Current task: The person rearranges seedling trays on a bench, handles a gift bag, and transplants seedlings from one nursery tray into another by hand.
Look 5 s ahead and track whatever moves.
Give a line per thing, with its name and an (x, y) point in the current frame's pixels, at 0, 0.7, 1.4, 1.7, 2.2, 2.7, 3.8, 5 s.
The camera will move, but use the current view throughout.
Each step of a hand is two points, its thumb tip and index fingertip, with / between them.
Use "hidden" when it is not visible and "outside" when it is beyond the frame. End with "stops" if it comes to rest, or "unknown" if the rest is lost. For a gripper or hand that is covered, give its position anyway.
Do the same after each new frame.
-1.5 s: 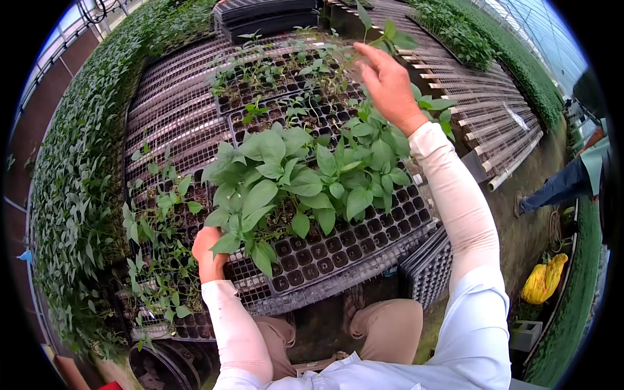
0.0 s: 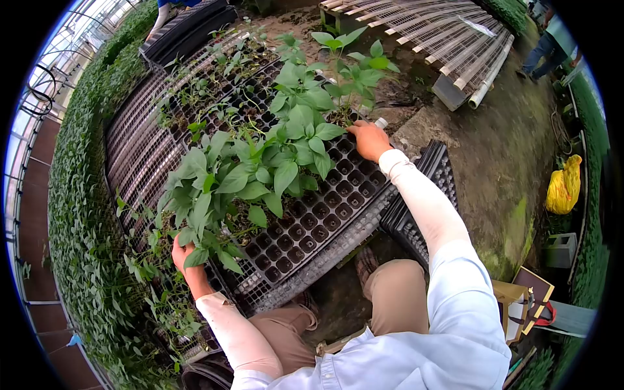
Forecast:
black tray of large leafy seedlings: (285, 195) (294, 182) (292, 177) (297, 181) stops
tall leafy seedling with soil plug: hidden (144, 271) (144, 271) (140, 261) (137, 250) (114, 248) (102, 256) (315, 100)
left hand: (187, 231)/(186, 229) (203, 247)/(203, 245) (195, 264)/(194, 256) (152, 260)/(152, 256) (159, 248)/(157, 246) (134, 243)/(134, 244) (135, 246)/(136, 239) (329, 133)/(325, 134)
right hand: (358, 139)/(350, 134) (344, 141)/(344, 129) (339, 163)/(338, 157) (276, 295)/(269, 285) (277, 300)/(273, 294) (282, 304)/(279, 298) (306, 292)/(304, 290) (303, 299)/(297, 296)

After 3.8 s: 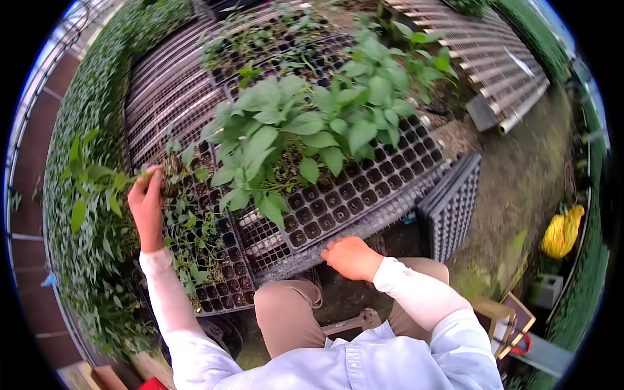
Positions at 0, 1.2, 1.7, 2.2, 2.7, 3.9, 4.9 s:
black tray of large leafy seedlings: (331, 164) (331, 164) (331, 164) (331, 164) (331, 164) (330, 147) (327, 142)
tall leafy seedling with soil plug: (112, 178) (378, 80) (378, 81) (360, 84) (366, 92) hidden hidden
left hand: (158, 174)/(161, 167) (381, 115)/(376, 114) (377, 119)/(380, 115) (368, 123)/(363, 120) (388, 137)/(376, 127) (266, 214)/(256, 209) (241, 319)/(241, 313)
right hand: (336, 261)/(333, 259) (326, 270)/(319, 265) (336, 274)/(328, 269) (334, 277)/(325, 273) (340, 264)/(335, 261) (368, 203)/(362, 192) (316, 246)/(311, 234)

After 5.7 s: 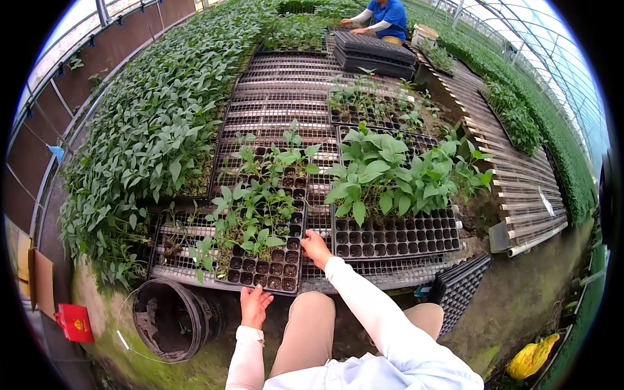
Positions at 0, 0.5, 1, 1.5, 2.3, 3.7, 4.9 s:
black tray of sparse small seedlings: (268, 216) (279, 183) (279, 195) (274, 244) (258, 273) outside outside
left hand: (259, 285)/(256, 287) (271, 245)/(269, 249) (259, 262)/(256, 264) (242, 315)/(239, 308) (225, 329)/(219, 318) (402, 380)/(414, 368) (442, 360)/(443, 359)
right hand: (299, 240)/(301, 232) (306, 208)/(311, 202) (300, 227)/(307, 219) (314, 226)/(316, 225) (297, 254)/(306, 254) outside outside

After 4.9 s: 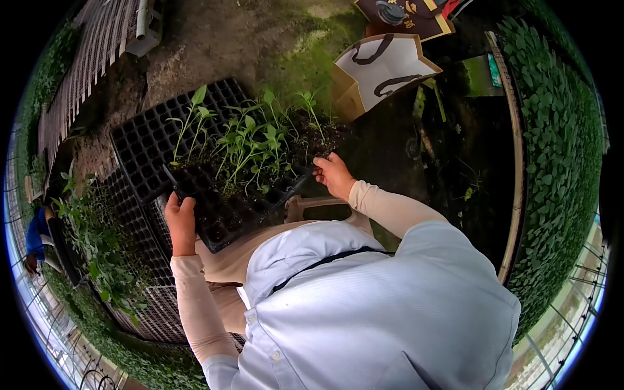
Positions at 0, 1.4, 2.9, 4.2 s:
black tray of sparse small seedlings: (255, 171) (368, 149) (360, 145) (360, 145)
brown and gold gift bag with dark handles: (378, 74) (378, 74) (286, 64) (214, 144)
left hand: (189, 198)/(191, 191) (323, 183)/(322, 171) (252, 168)/(225, 148) (175, 191)/(190, 177)
right hand: (315, 158)/(318, 158) (414, 159)/(416, 161) (264, 100)/(266, 91) (281, 82)/(283, 79)

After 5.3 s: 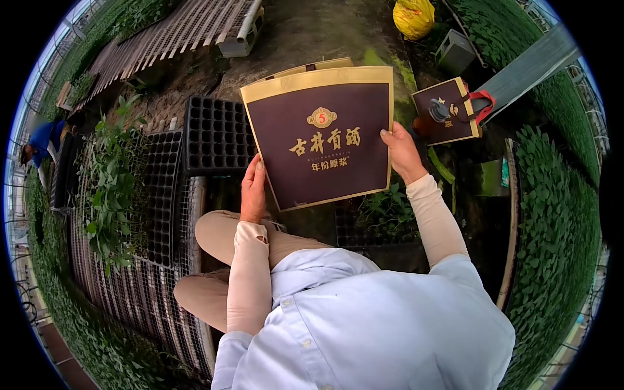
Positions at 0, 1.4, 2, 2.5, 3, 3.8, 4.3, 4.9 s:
brown and gold gift bag with dark handles: (322, 136) (405, 123) (393, 126) (391, 124) (387, 130) stops
narrow-leaved seedling with soil plug: hidden hidden hidden hidden hidden (174, 364) (181, 361) (171, 379)
left hand: (260, 162)/(267, 154) (283, 175)/(281, 167) (266, 182)/(264, 173) (207, 200)/(205, 186) (157, 306)/(152, 293) (174, 351)/(173, 354) (193, 368)/(188, 372) (174, 369)/(168, 366)
right hand: (381, 130)/(374, 120) (390, 165)/(397, 160) (398, 155)/(405, 147) (388, 152)/(392, 145) (283, 149)/(281, 147) (171, 295)/(174, 296) (181, 298)/(185, 299) (178, 302)/(181, 303)

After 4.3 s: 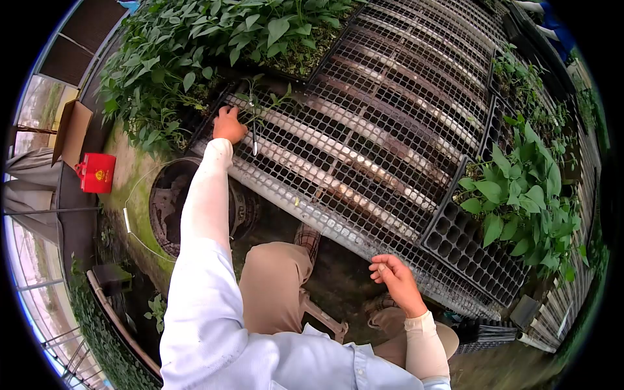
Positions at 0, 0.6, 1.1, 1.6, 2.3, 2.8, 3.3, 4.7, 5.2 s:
small thin seedling with soil plug: (244, 100) (219, 129) (423, 234) (490, 348) outside (358, 380) (352, 371) (358, 378) (358, 378)
narrow-leaved seedling with soil plug: (261, 107) (224, 122) (409, 218) (487, 320) outside outside stops
left hand: (243, 128)/(237, 110) (249, 143)/(258, 129) (392, 266)/(421, 233) (451, 343)/(474, 319) outside outside outside stops
right hand: (381, 265)/(375, 260) (379, 263)/(373, 257) (426, 263)/(430, 250) (469, 357)/(475, 349) outside (352, 376)/(352, 374) (347, 366)/(345, 366) (349, 373)/(353, 375) (346, 371)/(346, 369)

